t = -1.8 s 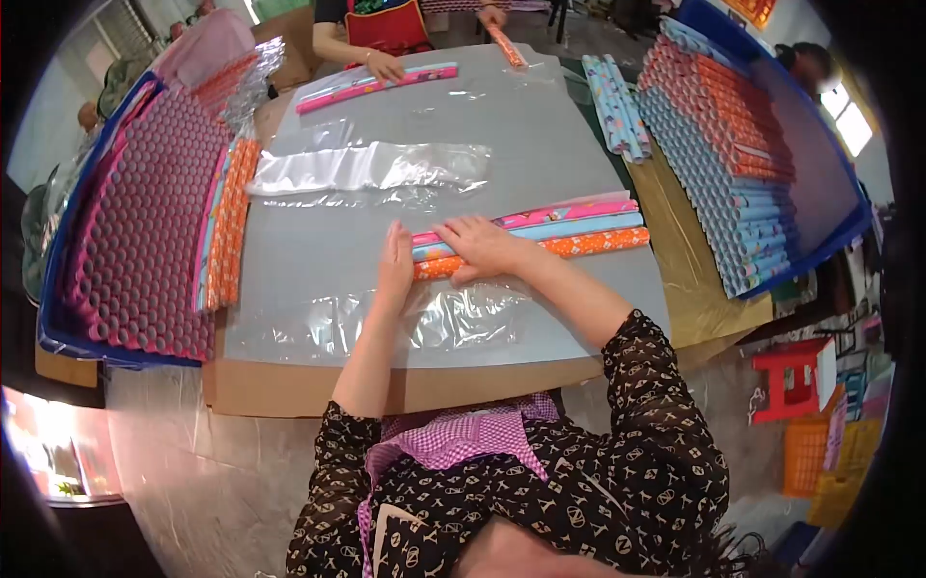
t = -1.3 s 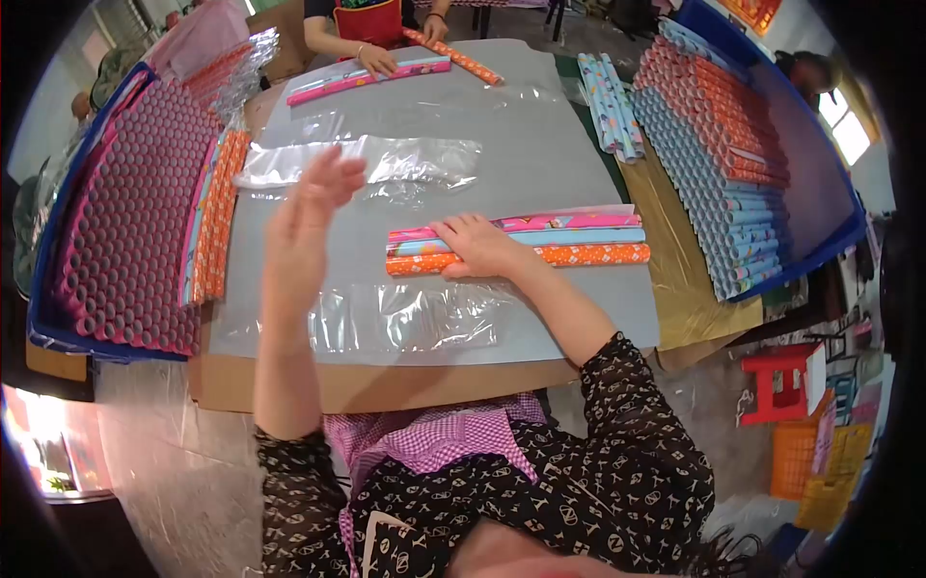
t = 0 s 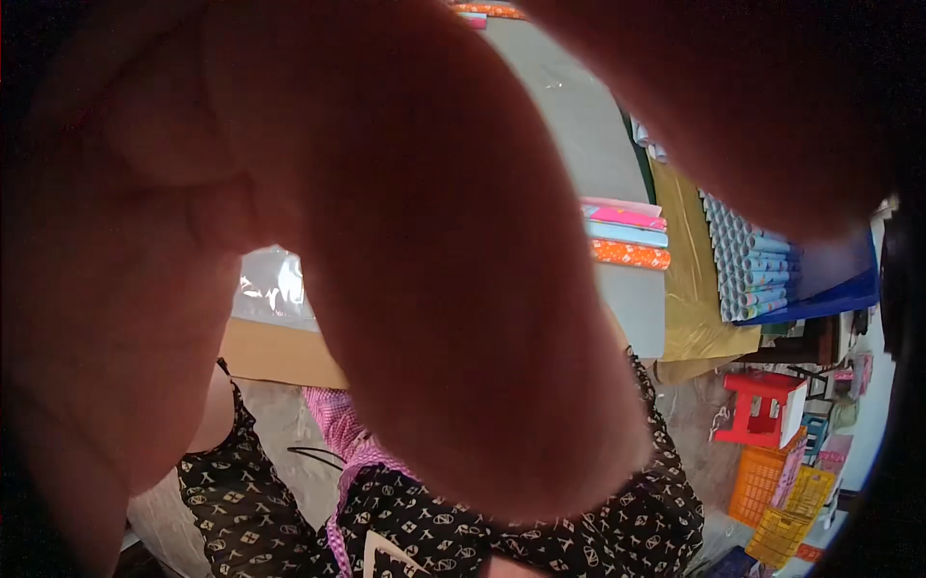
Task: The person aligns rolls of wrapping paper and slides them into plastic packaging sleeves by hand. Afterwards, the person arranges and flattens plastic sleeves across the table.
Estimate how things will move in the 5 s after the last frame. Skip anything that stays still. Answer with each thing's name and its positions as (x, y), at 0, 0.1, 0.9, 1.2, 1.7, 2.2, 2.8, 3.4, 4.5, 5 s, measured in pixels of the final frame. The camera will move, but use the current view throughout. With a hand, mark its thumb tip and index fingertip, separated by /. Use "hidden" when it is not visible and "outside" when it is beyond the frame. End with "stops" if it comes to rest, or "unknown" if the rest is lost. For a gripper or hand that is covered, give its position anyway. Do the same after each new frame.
bundle of three wrapping paper rolls (pink, blue, orange): (608, 231) (569, 229) (543, 225) (538, 225) (533, 227) (541, 225) (539, 223) (539, 215) (541, 225) (540, 225)

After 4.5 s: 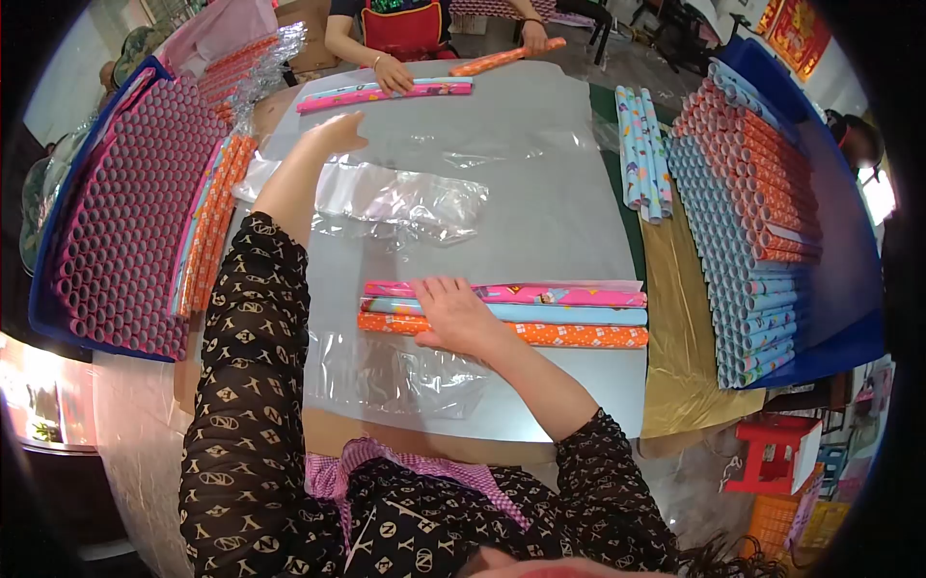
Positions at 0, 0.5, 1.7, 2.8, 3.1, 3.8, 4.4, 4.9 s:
bundle of three wrapping paper rolls (pink, blue, orange): (506, 314) (507, 313) (496, 281) (484, 286) (490, 282) (499, 283) (498, 279) (492, 284)
left hand: (364, 145)/(361, 114) (371, 142)/(379, 106) (354, 257)/(351, 228) (344, 286)/(355, 274) (340, 276)/(353, 268) (354, 226)/(364, 212) (376, 202)/(376, 173) (453, 195)/(457, 160)
right hand: (420, 337)/(419, 283) (419, 338)/(419, 282) (420, 311)/(412, 257) stops

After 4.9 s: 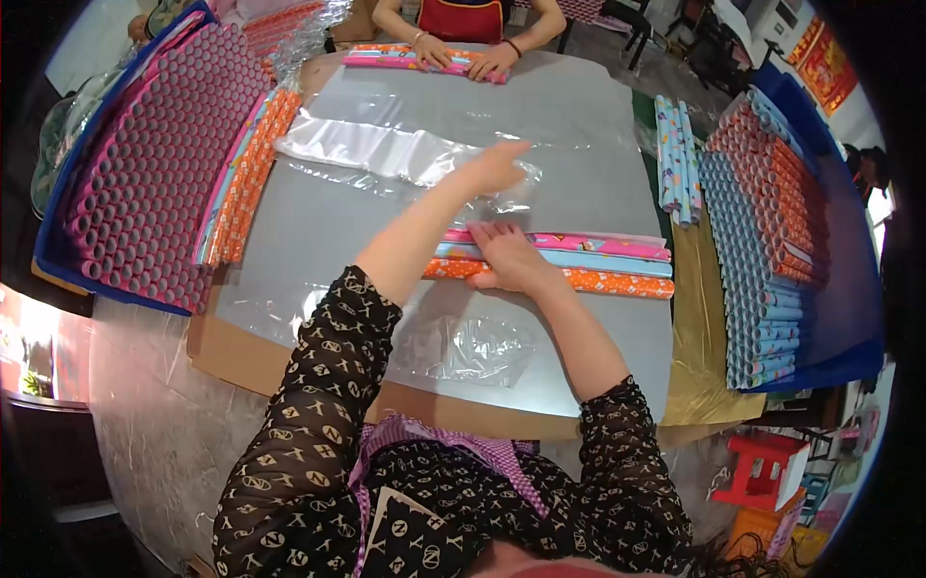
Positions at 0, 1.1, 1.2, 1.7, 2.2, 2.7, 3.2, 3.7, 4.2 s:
left hand: (519, 172)/(523, 141) (409, 248)/(411, 238) (407, 248)/(409, 239) (401, 246)/(407, 241) (400, 245)/(407, 238) (397, 245)/(405, 239) (394, 244)/(401, 238) (395, 244)/(402, 236) (391, 261)/(387, 247)

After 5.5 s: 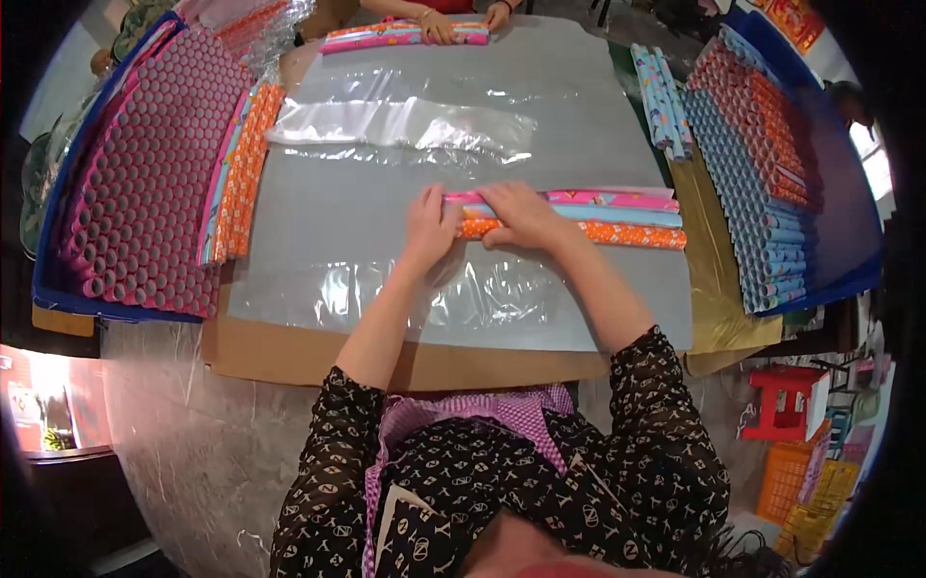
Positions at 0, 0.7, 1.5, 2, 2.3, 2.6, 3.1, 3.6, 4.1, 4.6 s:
bundle of three wrapping paper rolls (pink, blue, orange): (564, 215) (561, 220) (624, 235) (618, 248) (615, 249) (608, 261) (608, 262) (605, 263) (604, 257) (598, 254)
single clear plastic sleeve: (411, 296) (411, 296) (405, 255) (381, 256) (370, 256) (363, 261) (355, 259) (367, 243) stops
left hand: (457, 205)/(437, 186) (472, 315)/(467, 291) (479, 274)/(467, 260) (484, 262)/(477, 260) (465, 244)/(467, 249) (463, 232)/(460, 224) (471, 235)/(472, 238) (472, 231)/(470, 222) (472, 238)/(473, 232) (456, 251)/(462, 227)
right hand: (488, 244)/(481, 192) (497, 238)/(489, 193) (566, 231)/(566, 189) (559, 251)/(557, 206) (559, 254)/(554, 209) (553, 272)/(547, 223) (549, 283)/(542, 234) (538, 289)/(528, 242) (533, 285)/(523, 235) (530, 273)/(522, 228)

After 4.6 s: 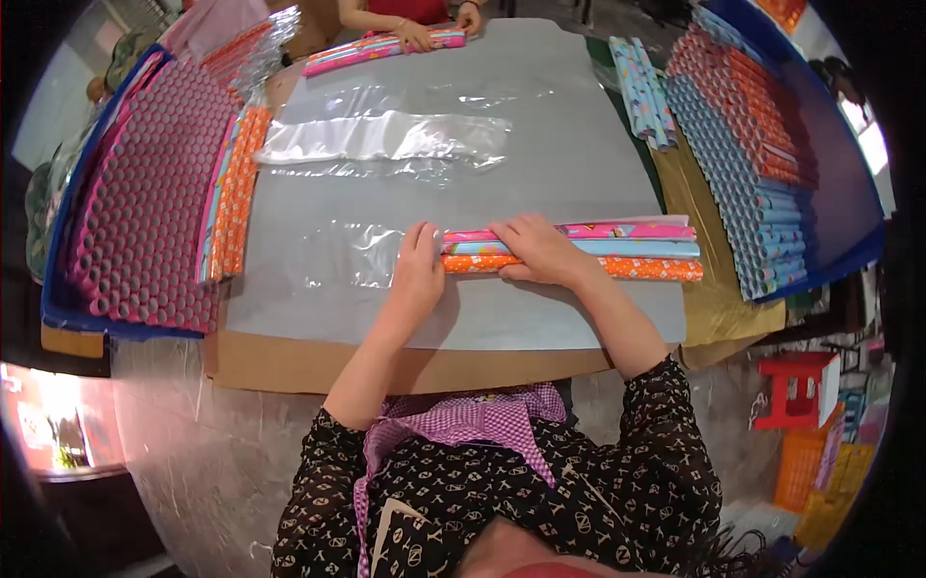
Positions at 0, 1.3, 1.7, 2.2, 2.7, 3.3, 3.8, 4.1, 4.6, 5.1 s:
bundle of three wrapping paper rolls (pink, blue, orange): (573, 249) (560, 239) (552, 239) (554, 238) (555, 238) (556, 241) (554, 241) (553, 246) (539, 245) (533, 244)
single clear plastic sleeve: (347, 256) (356, 254) (353, 254) (350, 258) (351, 257) (350, 262) (343, 261) (350, 262) (335, 268) (332, 272)
left hand: (431, 256)/(435, 233) (421, 245)/(419, 246) (420, 247)/(418, 251) (420, 250)/(417, 240) (439, 249)/(428, 250) (430, 250)/(423, 250) (424, 246)/(420, 245) (429, 244)/(425, 232) (412, 269)/(404, 219) (426, 270)/(425, 231)
right hand: (505, 273)/(494, 229) (499, 259)/(489, 213) (493, 261)/(482, 216) (494, 260)/(481, 217) (493, 260)/(481, 218) (491, 259)/(481, 218) (482, 261)/(471, 221) (474, 264)/(464, 223) (473, 266)/(462, 226) (470, 266)/(456, 225)

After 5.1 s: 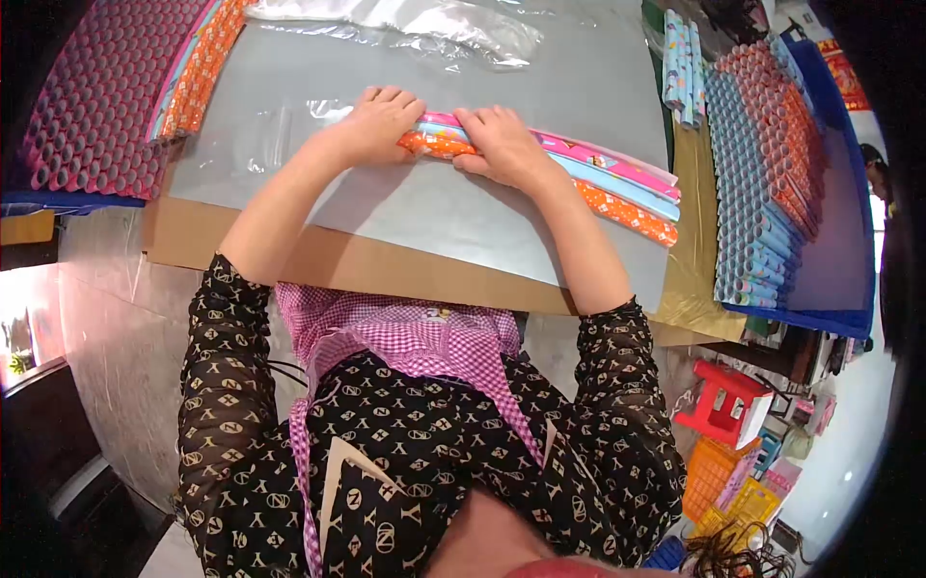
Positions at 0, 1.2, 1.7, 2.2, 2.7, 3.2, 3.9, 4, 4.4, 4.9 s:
bundle of three wrapping paper rolls (pink, blue, orange): (538, 160) (541, 162) (556, 176) (538, 170) (489, 153) (491, 157) (471, 145) (457, 140) (420, 121) (438, 132)
single clear plastic sleeve: (301, 134) (302, 146) (341, 128) (356, 126) (389, 123) (419, 132) (395, 116) (389, 111) (387, 110) (416, 123)
left hand: (409, 154)/(419, 112) (439, 169)/(449, 118) (475, 183)/(494, 130) (506, 196)/(523, 150) (543, 212)/(563, 168) (549, 221)/(573, 171) (524, 216)/(540, 154) (525, 218)/(541, 158) (524, 222)/(544, 156) (457, 197)/(483, 119)
right hand: (462, 162)/(458, 114) (633, 229)/(646, 171) (644, 253)/(664, 208) (636, 244)/(652, 202) (595, 225)/(612, 186) (603, 249)/(619, 189) (583, 240)/(606, 194) (568, 231)/(591, 183) (531, 208)/(558, 152) (565, 238)/(587, 180)

